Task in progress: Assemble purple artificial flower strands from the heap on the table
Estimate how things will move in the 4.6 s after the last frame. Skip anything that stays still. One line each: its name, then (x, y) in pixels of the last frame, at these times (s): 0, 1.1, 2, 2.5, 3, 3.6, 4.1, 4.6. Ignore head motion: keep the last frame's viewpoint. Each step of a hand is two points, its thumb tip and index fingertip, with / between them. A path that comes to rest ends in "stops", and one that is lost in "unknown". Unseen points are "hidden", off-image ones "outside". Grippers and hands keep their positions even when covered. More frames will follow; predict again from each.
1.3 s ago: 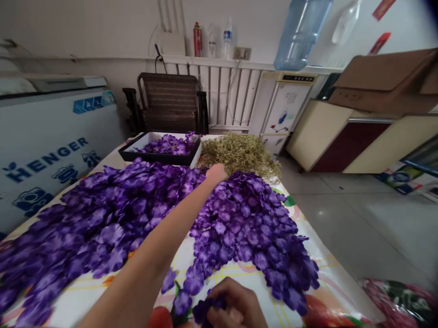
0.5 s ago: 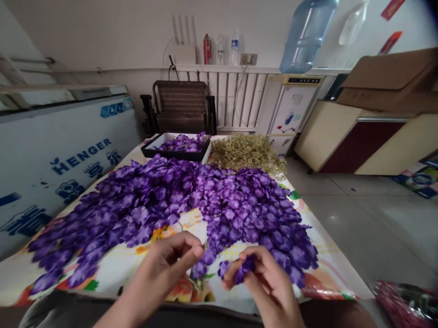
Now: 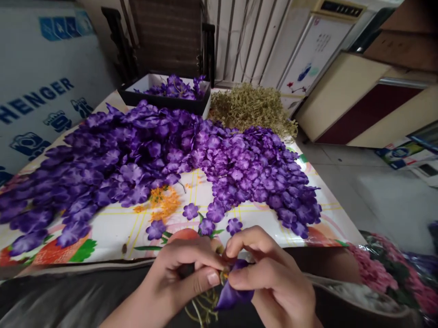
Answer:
green sprig with purple blossoms: (219, 293) (211, 261) (214, 246) hidden hidden (196, 276) (187, 277) (186, 277)
left hand: (224, 270)/(233, 276) (212, 246)/(225, 239) unknown
right hand: (237, 275)/(230, 293) (222, 232)/(227, 236) (216, 236)/(216, 240) (245, 185)/(240, 180) (239, 195)/(237, 183) (215, 235)/(207, 229) (224, 239)/(210, 241) (221, 241)/(207, 241)

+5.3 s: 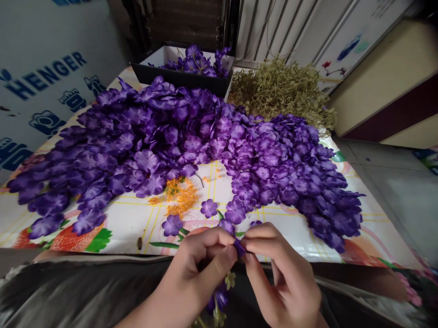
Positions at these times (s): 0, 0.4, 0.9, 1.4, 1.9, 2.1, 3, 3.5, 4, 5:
green sprig with purple blossoms: (219, 299) (225, 297) (226, 300) (225, 301) (219, 299) (214, 293) (220, 299) (226, 298) (219, 292) (216, 289)
purple fabric petal: (239, 246) (247, 246) (239, 242) (238, 241) (246, 237) (237, 230) (234, 236) (235, 239) stops
small purple petal: hidden (270, 214) (279, 213) (279, 213) (279, 213) (279, 213) (279, 213) (279, 213) (279, 213) hidden
left hand: (243, 246)/(238, 267) (236, 246)/(232, 274) (243, 248)/(240, 269) (243, 254)/(240, 270) (239, 247)/(236, 268) (235, 239)/(228, 260) (242, 249)/(240, 265) (240, 252)/(243, 273) (237, 242)/(231, 270) (231, 239)/(231, 263)
right hand: (254, 257)/(243, 253) (276, 216)/(272, 218) (249, 261)/(236, 252) (256, 258)/(242, 249) (265, 229)/(259, 232) (286, 217)/(283, 204) (250, 249)/(243, 251) (254, 252)/(244, 251) (250, 257)/(239, 250) (263, 215)/(262, 220)

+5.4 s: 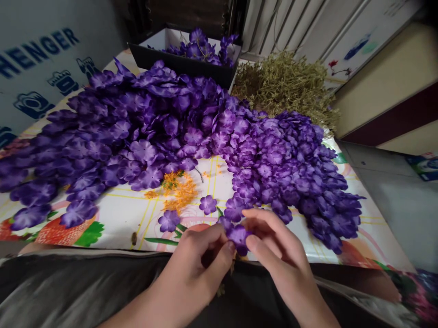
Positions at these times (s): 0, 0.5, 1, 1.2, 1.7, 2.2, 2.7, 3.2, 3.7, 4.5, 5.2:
green sprig with purple blossoms: (221, 288) (207, 302) (173, 289) (175, 288) (181, 287) (200, 300) (210, 304) (208, 317) (202, 321) (203, 317) outside
purple fabric petal: (238, 238) (247, 247) (241, 228) (249, 229) (255, 230) (234, 256) (240, 251) (234, 247) (235, 256) (238, 254) outside
left hand: (238, 242)/(233, 266) (230, 243)/(225, 268) (210, 221)/(197, 252) (211, 220)/(197, 251) (214, 221)/(205, 251) (227, 249)/(237, 263) (235, 247)/(232, 272) (241, 257)/(234, 280) (238, 254)/(238, 278) (233, 257)/(231, 281) outside
right hand: (250, 234)/(246, 216) (248, 242)/(240, 226) (250, 227)/(236, 225) (253, 223)/(238, 221) (261, 221)/(250, 220) (259, 229)/(257, 230) (256, 269)/(254, 267) (242, 244)/(244, 243) (246, 247)/(240, 248) (248, 243)/(246, 231) (203, 179)/(201, 179)

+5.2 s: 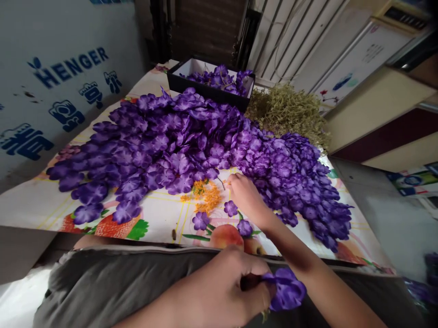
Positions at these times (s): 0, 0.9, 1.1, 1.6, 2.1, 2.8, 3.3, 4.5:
green sprig with purple blossoms: (265, 312) (247, 271) (247, 277) (251, 274) (262, 253) (271, 252) (270, 262) (265, 267)
purple fabric petal: (284, 288) (258, 226) (261, 227) (264, 235) (275, 237) (282, 261) (279, 273) (272, 248)
orange flower stamen: hidden (292, 231) (270, 237) (265, 241) hidden hidden hidden hidden
left hand: (268, 291)/(262, 310) (253, 229)/(244, 253) (258, 238)/(251, 260) (257, 242)/(256, 263) (258, 247)/(266, 260) (265, 257)/(272, 266) (263, 265)/(267, 276) (269, 247)/(265, 265)
right hand: (226, 185)/(224, 185) (290, 232)/(289, 232) (272, 239)/(273, 240) (267, 243)/(270, 250) (276, 236)/(278, 241) (284, 255)/(284, 263) (273, 262)/(282, 274) (282, 250)/(286, 247)

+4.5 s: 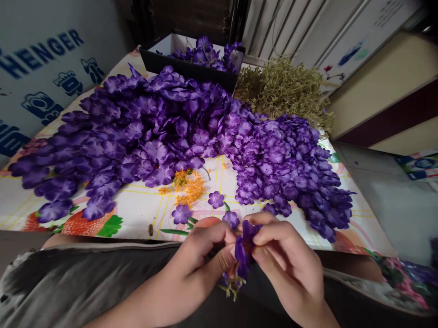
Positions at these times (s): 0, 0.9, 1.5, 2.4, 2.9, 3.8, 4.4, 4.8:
green sprig with purple blossoms: (234, 272) (222, 289) (227, 249) (224, 276) (212, 277) (197, 310) (183, 305) (184, 313)
purple fabric petal: (245, 248) (242, 257) (254, 226) hidden hidden hidden hidden hidden
left hand: (242, 247)/(237, 268) (251, 256)/(230, 273) (230, 239)/(243, 241) (226, 243)/(239, 281) (228, 229)/(232, 265) outside (241, 322)/outside (202, 258)/(198, 305)
right hand: (257, 251)/(259, 249) (246, 258)/(254, 274) (257, 224)/(258, 233) (229, 235)/(233, 243) (237, 170)/(233, 171) (247, 166)/(242, 168) (207, 134)/(202, 138) (218, 130)/(211, 135)

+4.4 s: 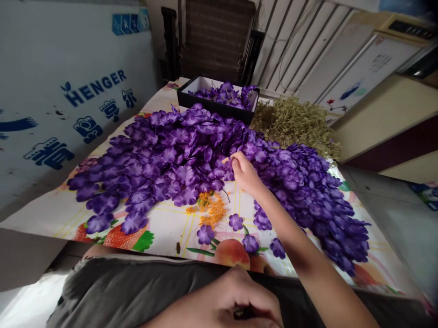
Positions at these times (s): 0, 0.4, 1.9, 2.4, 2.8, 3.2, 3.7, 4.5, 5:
green sprig with purple blossoms: (241, 313) (247, 317) hidden (247, 293) hidden hidden hidden hidden hidden
layered purple fabric blossom: hidden hidden (265, 251) (264, 254) (264, 253) (264, 252) (260, 251) (255, 239) (257, 244)
orange flower stamen: (225, 160) (233, 164) hidden hidden hidden hidden hidden hidden hidden
orange flower stamen: hidden hidden hidden hidden hidden hidden hidden (273, 249) (264, 250)
left hand: (298, 326)/outside (262, 272)/(250, 315) (263, 253)/(253, 275) (265, 257)/(260, 275) (265, 255)/(258, 275) (261, 255)/(252, 273) (259, 252)/(247, 275) (252, 244)/(245, 266) (261, 251)/(257, 273)
right hand: (232, 160)/(228, 163) (246, 160)/(239, 163) (283, 250)/(273, 257) (275, 256)/(279, 256) (273, 258)/(277, 255) (261, 204)/(255, 203) (249, 195)/(245, 196) (281, 249)/(275, 253) (266, 249)/(267, 256)

